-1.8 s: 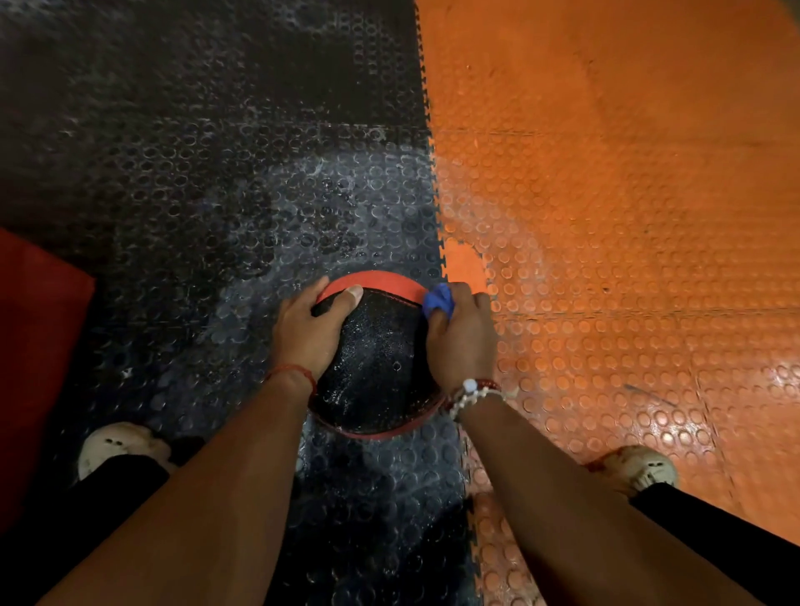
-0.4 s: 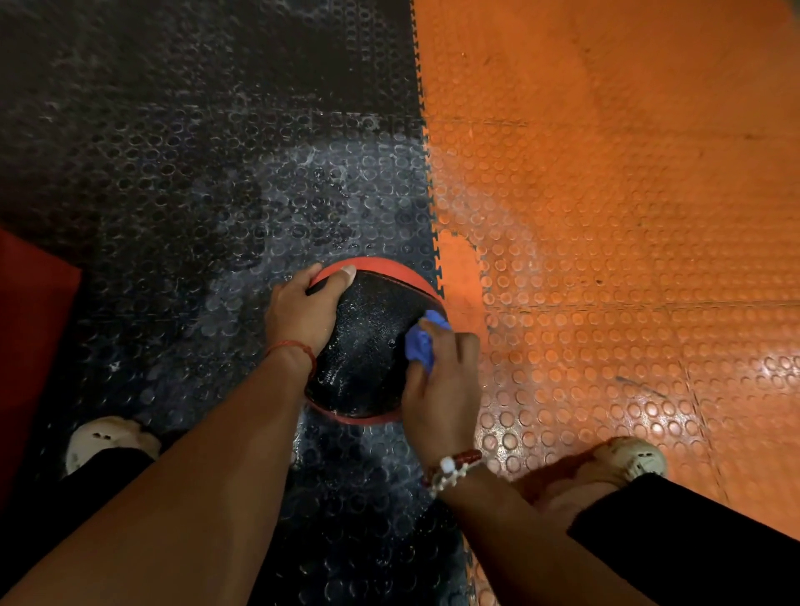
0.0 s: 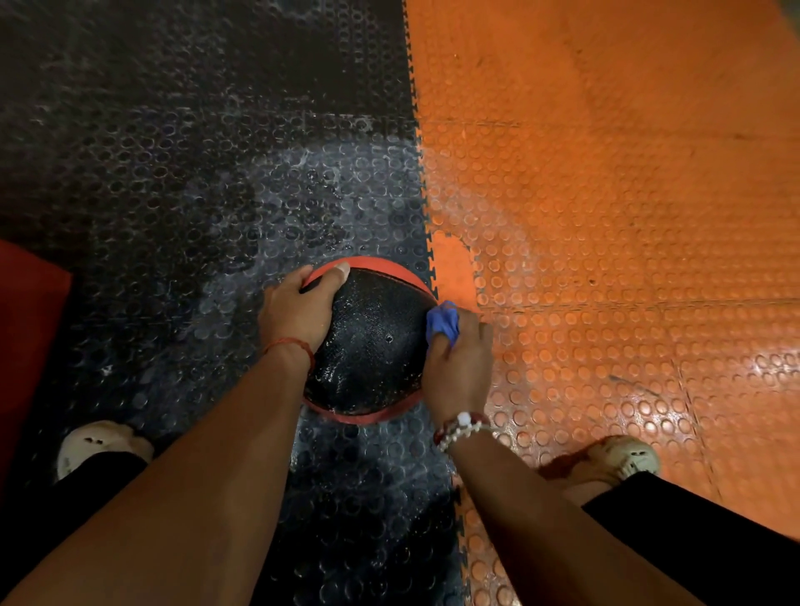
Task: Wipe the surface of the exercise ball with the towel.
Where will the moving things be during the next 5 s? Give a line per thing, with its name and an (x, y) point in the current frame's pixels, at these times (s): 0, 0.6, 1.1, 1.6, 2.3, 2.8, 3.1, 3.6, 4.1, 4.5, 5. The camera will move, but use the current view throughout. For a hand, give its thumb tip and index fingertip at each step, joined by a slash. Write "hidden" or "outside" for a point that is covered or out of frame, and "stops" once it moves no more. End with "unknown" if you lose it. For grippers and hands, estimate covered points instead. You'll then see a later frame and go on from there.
black and red exercise ball: (365, 340) (358, 323) (356, 317) (357, 316) (355, 317) (352, 317) (344, 323) (340, 327) (337, 327) (341, 327) (346, 327)
blue towel: (442, 322) (406, 288) (395, 292) (400, 315) (407, 311) (407, 323) (432, 289) (422, 278) (421, 288) (436, 337) (438, 299)
left hand: (345, 260)/(320, 264) (347, 280)/(310, 251) (344, 267)/(311, 242) (346, 264)/(313, 240) (339, 265)/(310, 241) (331, 268)/(304, 244) (306, 286)/(286, 259) (298, 295)/(281, 263) (297, 294)/(277, 263) (297, 293)/(280, 264) (308, 291)/(287, 266)
right hand: (446, 333)/(451, 313) (410, 297)/(408, 269) (394, 307)/(391, 275) (398, 336)/(395, 298) (401, 325)/(401, 289) (402, 336)/(403, 305) (433, 293)/(436, 287) (418, 279)/(420, 271) (414, 285)/(413, 291) (434, 329)/(427, 332) (435, 299)/(438, 294)

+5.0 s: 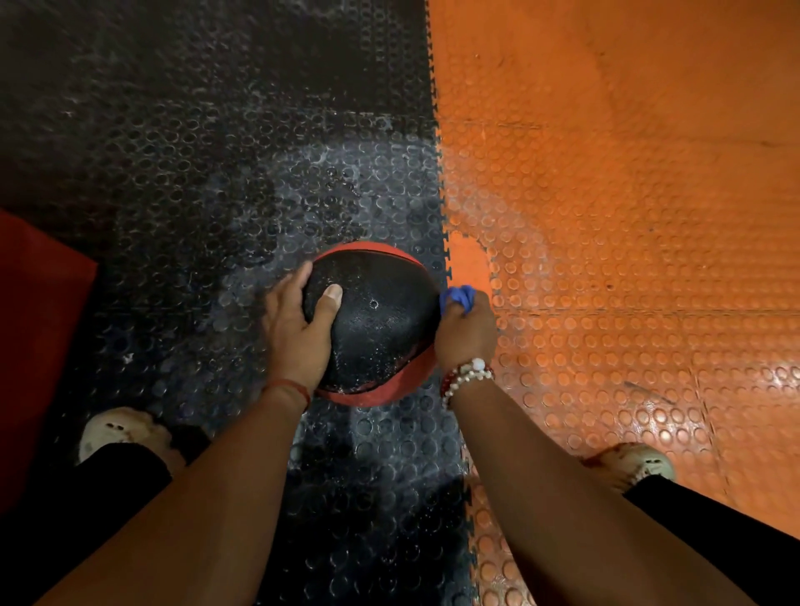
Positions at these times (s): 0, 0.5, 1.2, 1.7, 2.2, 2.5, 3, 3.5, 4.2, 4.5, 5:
black and red exercise ball: (366, 324) (373, 327) (377, 332) (376, 342) stops
blue towel: (458, 299) (389, 273) (380, 289) (375, 306) (368, 303) (368, 301) (356, 311) (337, 325) (372, 295) (340, 306) (349, 305)
left hand: (331, 286)/(309, 261) (312, 277)/(333, 257) (359, 287)/(352, 287) (321, 310)/(325, 309) (335, 274)/(325, 258) (349, 309)/(354, 278) (349, 325)/(363, 306) (350, 323)/(334, 297) (363, 314)/(389, 286) (328, 267)/(341, 252) (345, 266)/(362, 253)
right hand: (455, 298)/(458, 293) (387, 282)/(388, 248) (392, 277)/(399, 258) (447, 298)/(418, 292) (435, 288)/(443, 284) (434, 284)/(444, 283) (435, 286)/(445, 286) (428, 289)/(443, 288) (425, 287)/(450, 288) (427, 285)/(450, 287) (430, 293)/(451, 289)

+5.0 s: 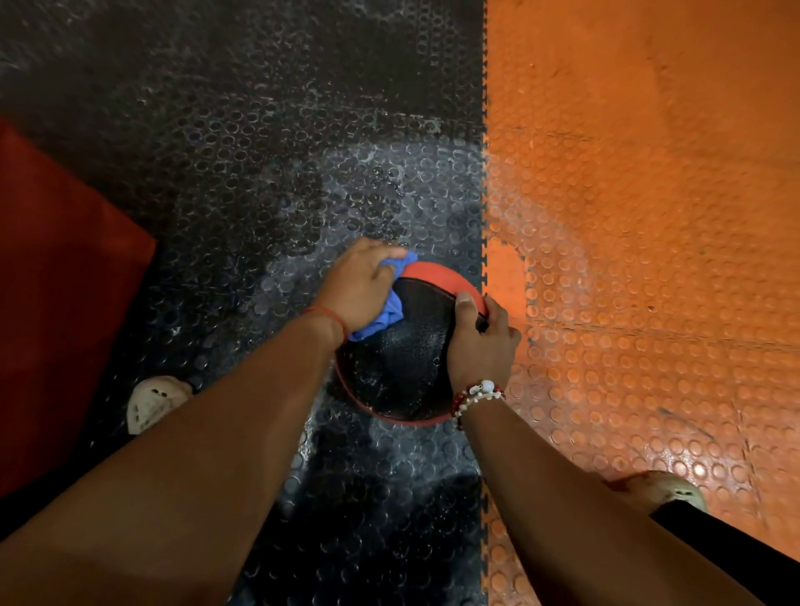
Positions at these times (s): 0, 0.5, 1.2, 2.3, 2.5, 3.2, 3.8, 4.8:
black and red exercise ball: (414, 342) (412, 359) (414, 357) (414, 342) (413, 341) (418, 334) (423, 329) (416, 297)
blue towel: (388, 300) (379, 306) (391, 308) (373, 309) (409, 291) (390, 296) (394, 293) (357, 297)
left hand: (387, 262)/(404, 251) (380, 272)/(399, 261) (386, 267)/(399, 254) (356, 285)/(364, 266) (405, 317)/(422, 290) (378, 287)/(390, 264) (382, 277)/(392, 253) (339, 273)/(335, 251)
right hand: (468, 295)/(488, 293) (460, 328)/(483, 311) (456, 316)/(478, 304) (471, 290)/(480, 287) (469, 286)/(479, 286) (482, 284)/(487, 291) (495, 282)/(493, 297) (444, 233)/(454, 225)

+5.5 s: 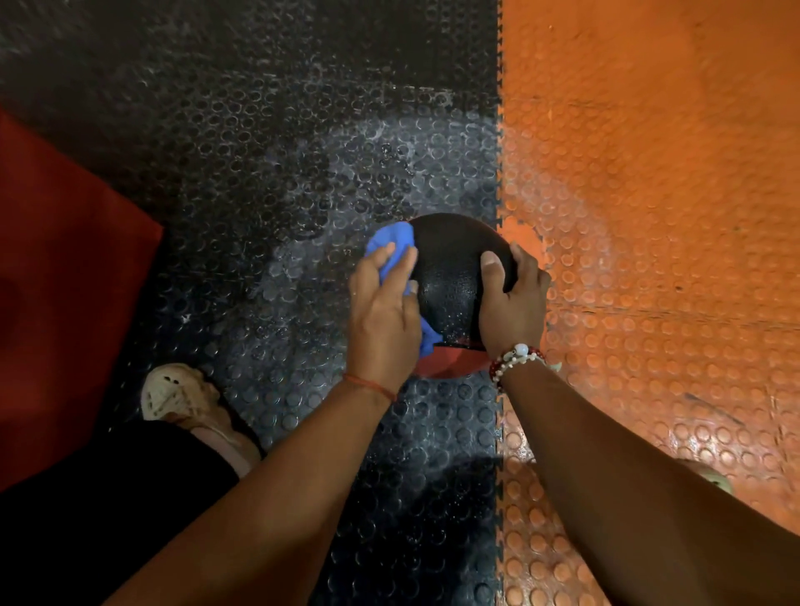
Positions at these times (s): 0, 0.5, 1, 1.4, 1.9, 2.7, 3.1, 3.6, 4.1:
blue towel: (400, 271) (384, 288) (392, 281) (415, 256) (417, 255) (383, 272) (417, 285) (413, 254) (388, 258)
left hand: (402, 283)/(407, 251) (365, 266)/(359, 239) (368, 244)/(364, 217) (408, 260)/(420, 224) (412, 260)/(422, 225) (371, 237)/(374, 209) (433, 322)/(441, 283) (413, 285)/(429, 250) (378, 258)/(387, 232)
right hand: (492, 257)/(513, 243) (483, 256)/(505, 243) (485, 256)/(507, 244) (482, 241)/(504, 234) (490, 234)/(508, 233) (474, 242)/(495, 231) (459, 247)/(476, 222) (467, 252)/(472, 221) (473, 258)/(487, 234)

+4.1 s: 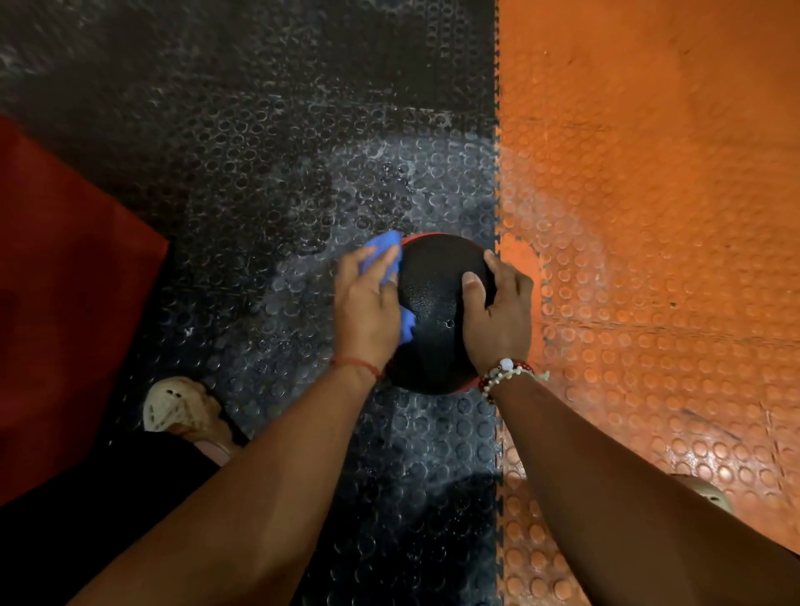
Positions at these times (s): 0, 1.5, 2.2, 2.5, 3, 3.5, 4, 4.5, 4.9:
black and red exercise ball: (434, 314) (436, 342) (449, 342) (448, 342) (449, 343) (450, 346) (453, 359) (452, 366) (449, 374)
blue towel: (390, 275) (403, 298) (432, 290) (399, 301) (417, 289) (424, 302) (375, 349) (404, 322) (450, 319)
left hand: (381, 275)/(389, 249) (409, 249)/(422, 243) (418, 285)/(436, 259) (389, 262)/(405, 250) (403, 277)/(420, 254) (414, 288)/(431, 259) (366, 315)/(369, 297) (395, 287)/(405, 268) (437, 323)/(461, 295)
right hand: (473, 275)/(486, 252) (471, 338)/(495, 297) (496, 318)/(512, 288) (499, 317)/(516, 286) (492, 311)/(519, 286) (484, 317)/(519, 292) (486, 341)/(521, 311) (482, 343)/(524, 326) (481, 359)/(523, 326)

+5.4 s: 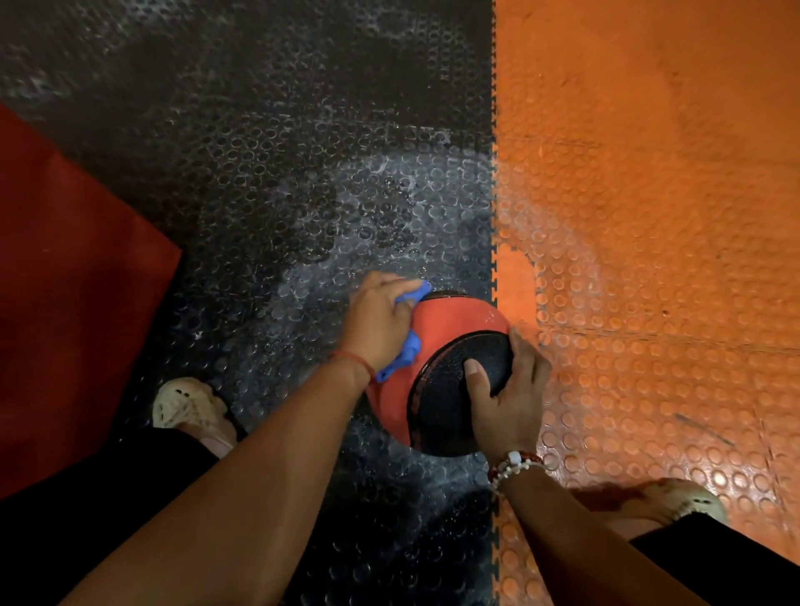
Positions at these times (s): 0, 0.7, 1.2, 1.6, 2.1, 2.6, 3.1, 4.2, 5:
black and red exercise ball: (445, 372) (445, 374) (445, 372) (449, 369) (447, 368) (446, 363) (456, 354) (460, 328) (459, 338)
blue towel: (406, 330) (411, 331) (376, 347) (400, 326) (400, 335) (370, 390) (383, 345) (405, 306) (416, 295)
left hand: (399, 297)/(415, 279) (406, 292)/(421, 282) (372, 308)/(387, 310) (394, 293)/(406, 281) (395, 303)/(407, 288) (359, 359)/(371, 350) (372, 326)/(372, 308) (393, 300)/(396, 276) (400, 279)/(410, 258)
right hand: (473, 361)/(511, 328) (468, 363)/(507, 327) (474, 361)/(510, 325) (478, 351)/(512, 320) (479, 353)/(512, 320) (481, 341)/(510, 310) (500, 322)/(525, 306) (514, 271)/(529, 286) (520, 300)/(535, 304)

